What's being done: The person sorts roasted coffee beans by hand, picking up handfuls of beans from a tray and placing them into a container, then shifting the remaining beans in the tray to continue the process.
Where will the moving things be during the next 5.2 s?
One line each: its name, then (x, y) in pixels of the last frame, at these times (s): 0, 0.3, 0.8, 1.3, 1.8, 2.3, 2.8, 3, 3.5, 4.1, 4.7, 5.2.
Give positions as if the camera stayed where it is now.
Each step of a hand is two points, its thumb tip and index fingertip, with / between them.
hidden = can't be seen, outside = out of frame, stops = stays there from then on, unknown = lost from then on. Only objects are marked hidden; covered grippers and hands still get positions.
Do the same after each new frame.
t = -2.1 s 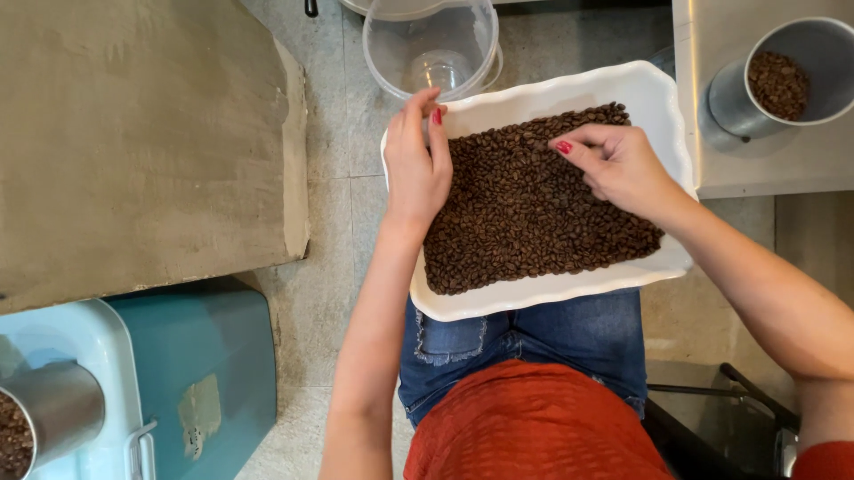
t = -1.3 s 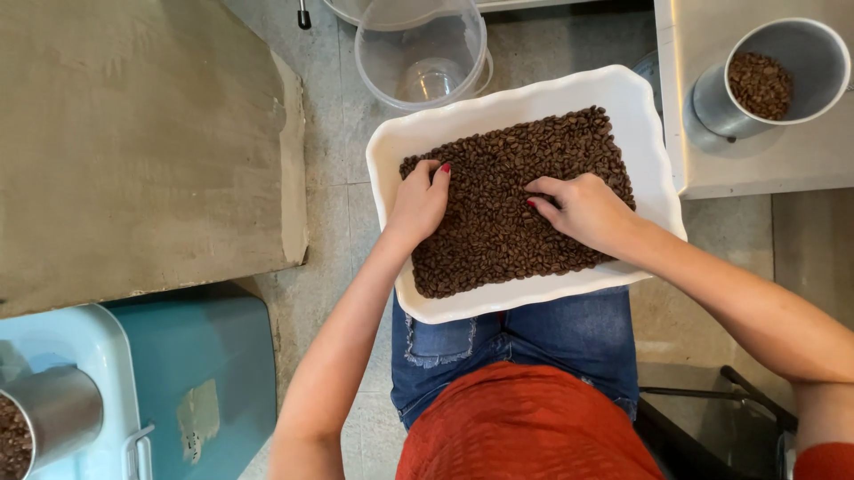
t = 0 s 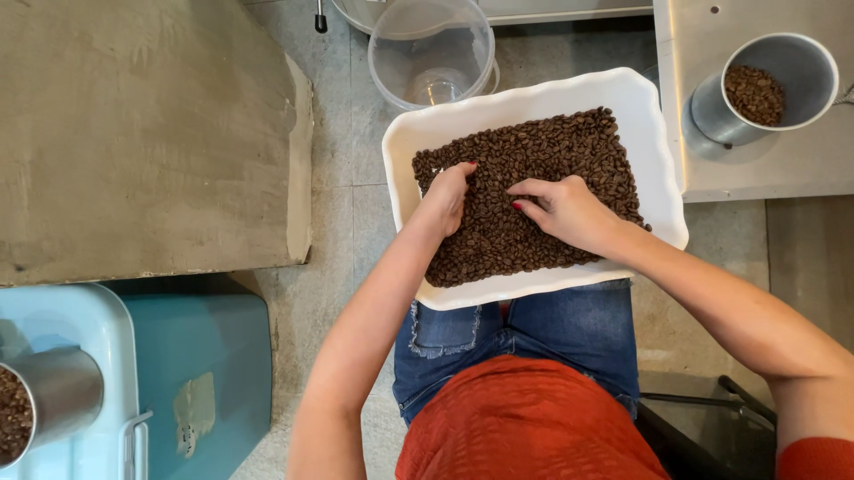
left hand: (480, 160)/(465, 179) (479, 165)/(466, 179) (476, 163)/(464, 178) (484, 158)/(474, 177) (490, 152)/(472, 173) (477, 172)/(498, 178) (498, 158)/(482, 165) (491, 174)/(497, 176) (522, 213)/(487, 210) (517, 143)/(502, 171) (512, 165)/(508, 187) (511, 177)/(509, 189)
right hand: (527, 199)/(512, 196) (532, 197)/(529, 197) (537, 177)/(523, 192) (508, 187)/(496, 182) (503, 186)/(501, 189) (541, 178)/(536, 188) (534, 188)/(517, 198) (535, 190)/(518, 196) (546, 171)/(528, 175) (554, 165)/(535, 170) (558, 161)/(539, 163) (564, 154)/(545, 156)

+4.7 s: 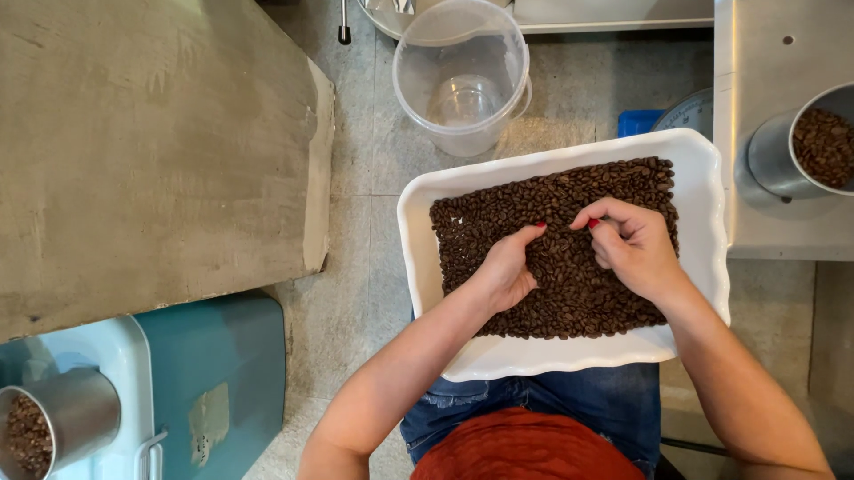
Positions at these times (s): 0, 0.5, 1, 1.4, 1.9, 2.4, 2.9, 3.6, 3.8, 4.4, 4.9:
pile of roasted coffee beans: (554, 252) (551, 251) (549, 252) (552, 254) (551, 253) (555, 253) (558, 249) (560, 250) (560, 250) (553, 248) (546, 268)
left hand: (545, 221)/(537, 234) (543, 231)/(537, 235) (559, 254)/(562, 240) (522, 329)/(491, 256) (563, 299)/(513, 266) (537, 217)/(547, 227) (531, 217)/(540, 226) (536, 217)/(536, 226) (536, 217)/(535, 227) (560, 253)/(554, 236) (488, 295)/(496, 268)
right hand: (597, 227)/(576, 228) (605, 222)/(584, 222) (605, 220)/(587, 219) (610, 218)/(592, 217) (616, 218)/(598, 216) (629, 214)/(611, 213) (590, 253)/(577, 243) (618, 248)/(603, 262) (595, 262)/(575, 259) (604, 247)/(602, 263) (831, 134)/(809, 169)

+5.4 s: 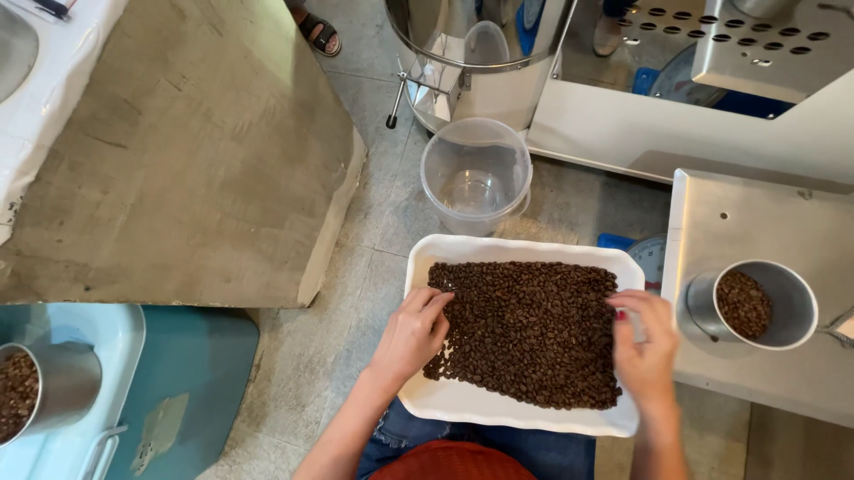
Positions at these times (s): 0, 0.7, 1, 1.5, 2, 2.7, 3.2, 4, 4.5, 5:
pile of roasted coffee beans: (526, 331) (524, 305) (541, 316) (536, 308) stops
left hand: (438, 315)/(449, 294) (487, 281)/(465, 258) (521, 264)/(505, 269) (506, 257)/(488, 266) (507, 255)/(486, 265) stops
right hand: (621, 320)/(610, 302) (545, 313)/(570, 268) (524, 338)/(531, 291) (592, 301)/(584, 288) (561, 272)/(554, 263) (550, 275)/(546, 268) (545, 267)/(540, 254) (522, 269)/(513, 263) (520, 258)/(516, 259) (523, 287)/(514, 279)

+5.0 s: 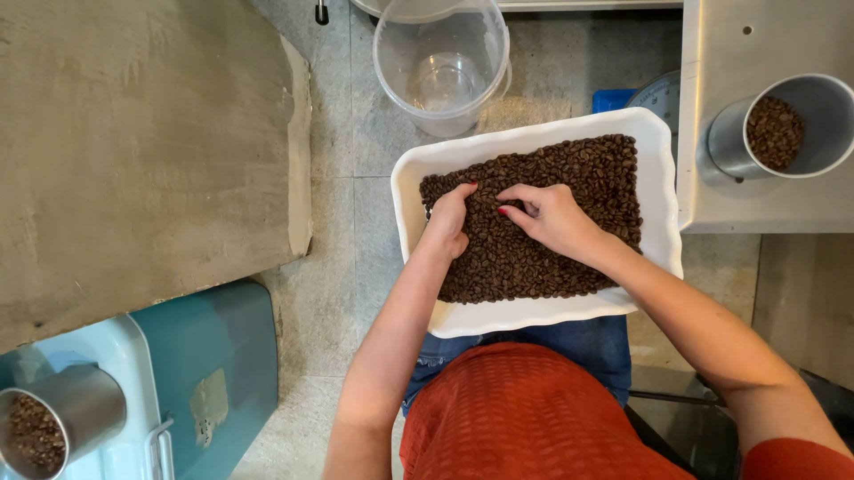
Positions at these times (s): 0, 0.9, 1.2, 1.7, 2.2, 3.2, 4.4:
left hand: (489, 169)/(468, 184) (473, 185)/(487, 193) (494, 170)/(472, 188) (494, 167)/(472, 186) (491, 168)/(468, 188) (485, 180)/(486, 188) (484, 179)/(486, 190)
right hand: (512, 207)/(499, 200) (524, 208)/(509, 205) (510, 207)/(497, 205) (528, 208)/(514, 203) (533, 193)/(522, 200) (523, 202)/(518, 209) (519, 192)/(507, 195)

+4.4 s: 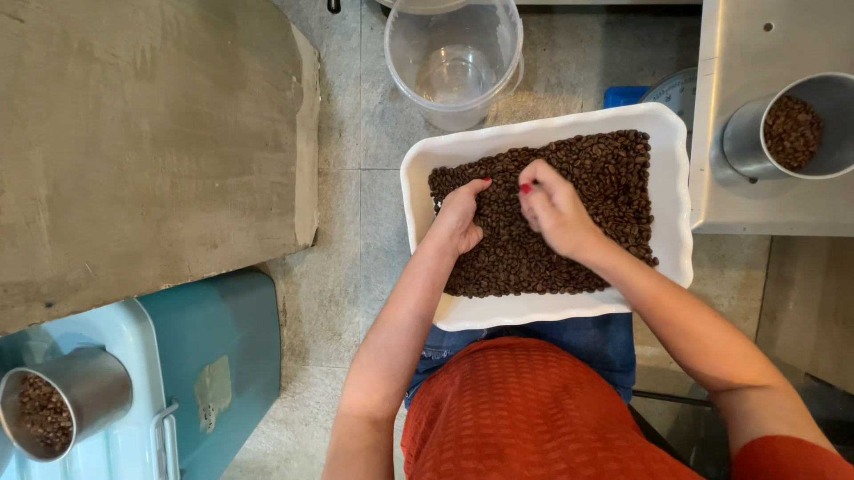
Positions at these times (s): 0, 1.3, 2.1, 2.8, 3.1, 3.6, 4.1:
right hand: (528, 188)/(515, 191) (515, 222)/(500, 219) (534, 237)/(518, 235) (536, 217)/(533, 227) (516, 252)/(502, 247) (532, 241)/(524, 252) (531, 241)/(518, 234)

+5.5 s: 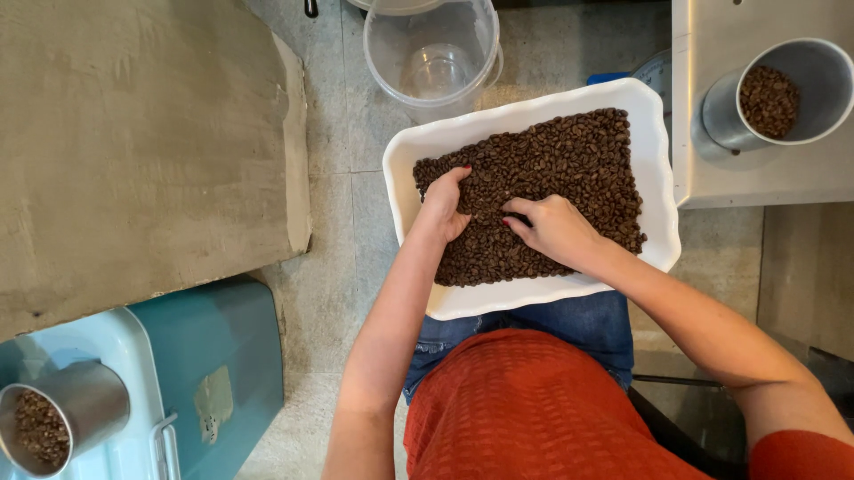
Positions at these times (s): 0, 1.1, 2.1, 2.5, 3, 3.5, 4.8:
pile of roasted coffee beans: (528, 200) (527, 197) (540, 201) (571, 201) (559, 203) (548, 209) (548, 209)
left hand: (472, 162)/(473, 173) (475, 155)/(465, 169) (488, 166)/(506, 168) (514, 168)/(516, 158) (501, 154)/(504, 151) (506, 157)/(506, 155) (499, 163)/(500, 158)
right hand: (516, 216)/(506, 208) (535, 212)/(521, 209) (581, 204)/(572, 217) (833, 73)/(808, 71) (632, 154)/(609, 142) (572, 184)/(564, 179) (581, 167)/(572, 163)

